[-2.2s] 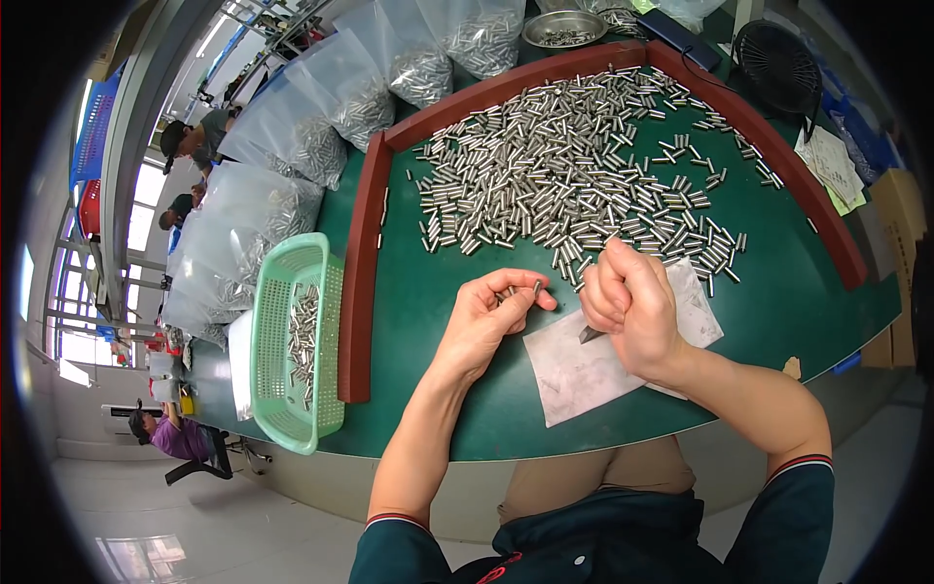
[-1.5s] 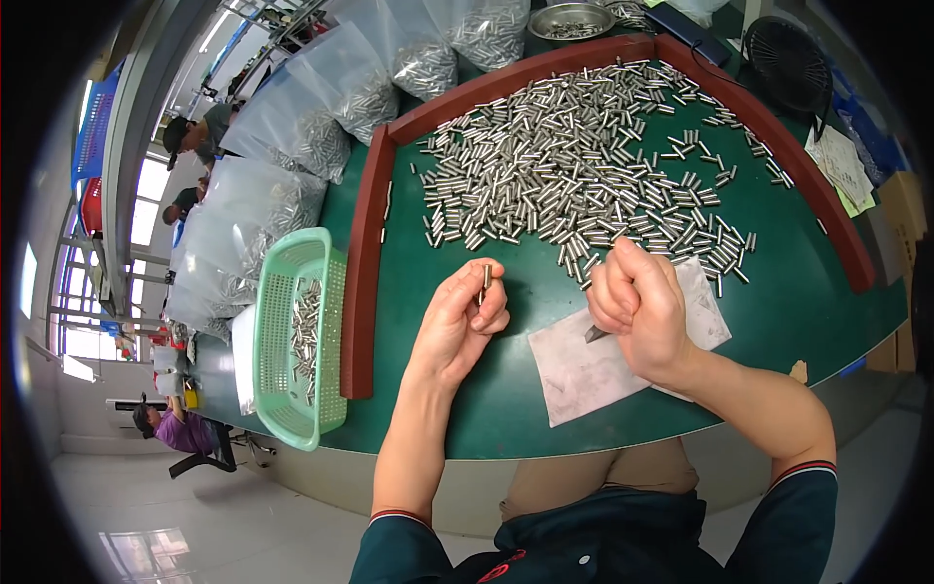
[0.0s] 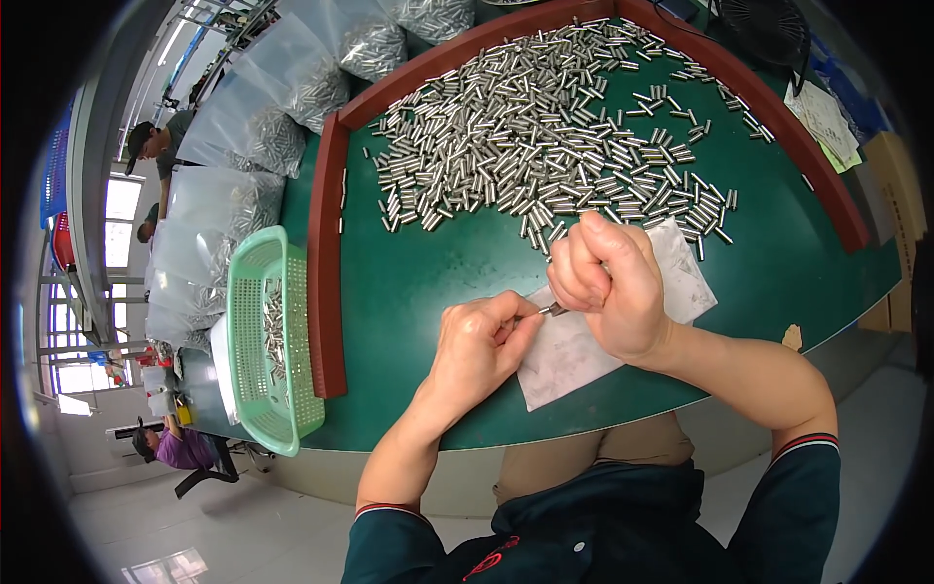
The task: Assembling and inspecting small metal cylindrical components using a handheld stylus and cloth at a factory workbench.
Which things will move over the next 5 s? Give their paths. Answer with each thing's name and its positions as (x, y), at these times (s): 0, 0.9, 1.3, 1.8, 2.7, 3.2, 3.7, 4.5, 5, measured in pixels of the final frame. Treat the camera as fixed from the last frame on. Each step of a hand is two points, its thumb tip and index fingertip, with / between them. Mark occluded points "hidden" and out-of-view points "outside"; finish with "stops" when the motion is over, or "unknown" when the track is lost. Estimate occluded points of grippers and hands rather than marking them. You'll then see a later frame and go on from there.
handful of steel pins: (520, 320) (485, 289) (476, 288) (430, 229) hidden hidden (501, 339) (514, 334) hidden
small steel pin: hidden hidden hidden (446, 214) (519, 274) (529, 299) (538, 324) stops
left hand: (529, 320)/(523, 318) (510, 294)/(508, 298) (472, 266)/(494, 266) (439, 225)/(433, 219) (502, 281)/(493, 274) (510, 293)/(504, 288) (524, 338)/(514, 329) (529, 335)/(519, 334) (531, 332)/(525, 328)

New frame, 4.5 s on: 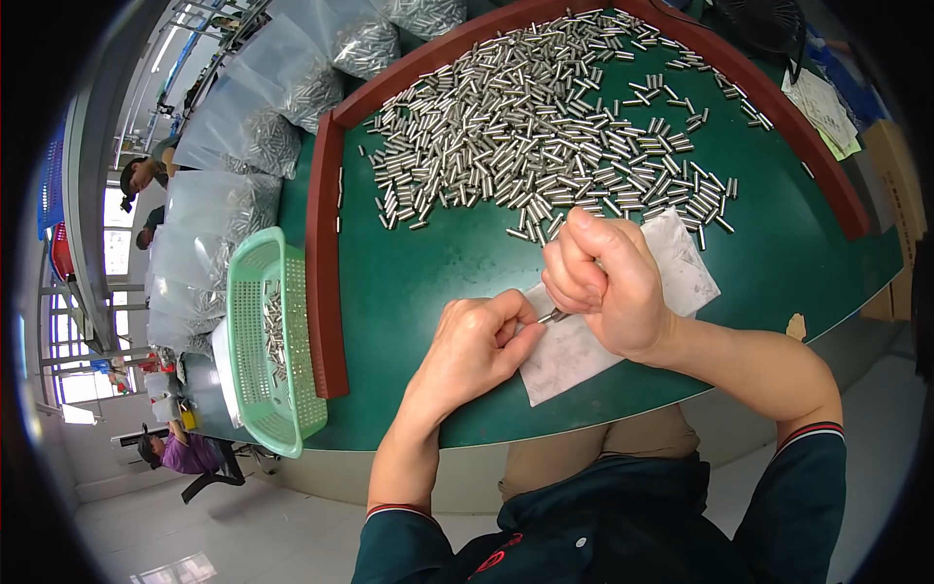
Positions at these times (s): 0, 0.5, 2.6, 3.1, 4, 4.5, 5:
handful of steel pins: (515, 328) hidden (439, 267) (459, 267) (459, 250) (459, 242) (466, 243)
small steel pin: (544, 318) (544, 318) (451, 238) (473, 247) hidden hidden hidden
small steel pin: hidden hidden hidden hidden (516, 211) (500, 215) (478, 221)
left hand: (530, 329)/(520, 329) (532, 326)/(526, 323) (443, 240)/(441, 254) (461, 248)/(473, 237) (508, 219)/(500, 219) (485, 220)/(486, 223) (466, 224)/(479, 221)
right hand: (574, 209)/(604, 284) (561, 241)/(590, 305) (575, 201)/(604, 267) unknown

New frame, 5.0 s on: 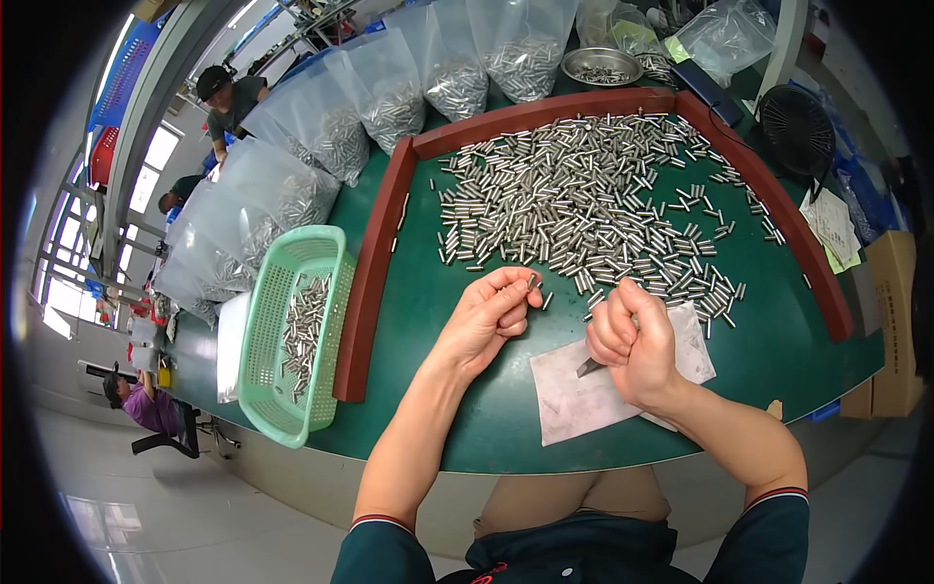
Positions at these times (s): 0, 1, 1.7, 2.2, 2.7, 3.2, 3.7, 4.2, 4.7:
handful of steel pins: (518, 296) hidden (544, 367) (526, 351) (477, 293) (485, 295) (493, 298) (501, 300) (501, 301)
small steel pin: (533, 280) (571, 365) (572, 366) (567, 349) (475, 257) hidden hidden hidden hidden
pair of steel pins: hidden (522, 270) (522, 270) (522, 270) (522, 270) (527, 286) (529, 281) (532, 287) (534, 288)
left hand: (523, 281)/(532, 280) (562, 371)/(549, 368) (564, 374)/(548, 370) (559, 354)/(547, 356) (472, 258)/(494, 278) (515, 293)/(508, 287) (519, 288)/(513, 284) (527, 293)/(530, 290) (528, 292)/(531, 289)

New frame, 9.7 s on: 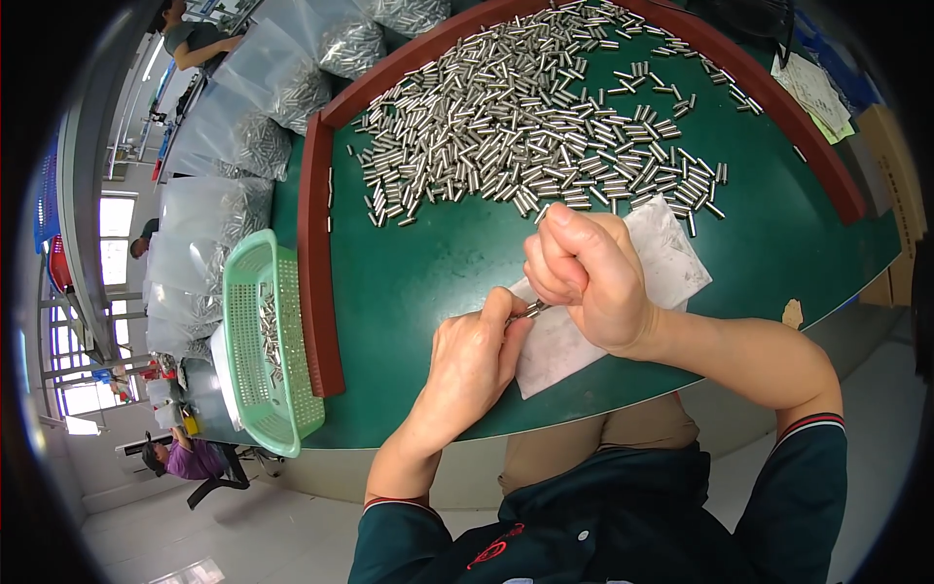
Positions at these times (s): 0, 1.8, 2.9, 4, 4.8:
handful of steel pins: (515, 317) (467, 291) (248, 331) hidden hidden
pair of steel pins: (531, 310) (481, 262) hidden hidden hidden
small bunch of steel pins: hidden hidden hidden (377, 195) (527, 307)
left hand: (520, 321)/(513, 313) (467, 255)/(492, 267) (243, 325)/(235, 325) (395, 219)/(392, 211) (521, 321)/(513, 309)

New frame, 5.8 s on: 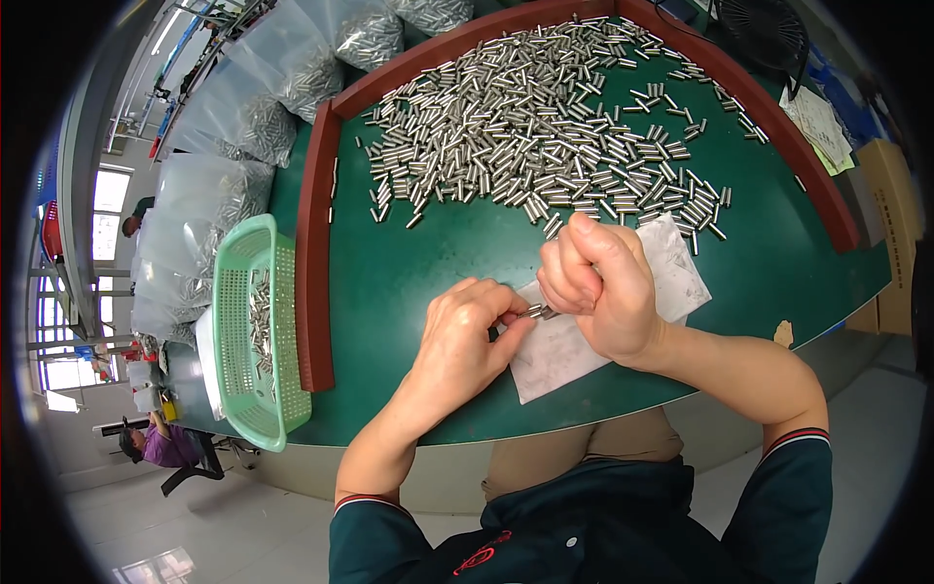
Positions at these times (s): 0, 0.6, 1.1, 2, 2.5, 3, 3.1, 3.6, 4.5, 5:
dark metal hand tool: (546, 309) (541, 309) (541, 308) (541, 308) (559, 300) (554, 297) (552, 298) (554, 297) (586, 261) (583, 266)
small bunch of steel pins: (534, 311) (528, 310) (532, 309) (530, 312) (533, 310) (523, 281) (499, 261) (486, 257) (512, 263) (503, 250)
left hand: (518, 323)/(513, 313) (521, 320)/(514, 314) (522, 323)/(514, 316) (522, 322)/(517, 315) (516, 320)/(512, 321) (518, 290)/(511, 289) (491, 267)/(502, 268) (466, 245)/(495, 250) (506, 264)/(499, 262) (491, 250)/(507, 247)

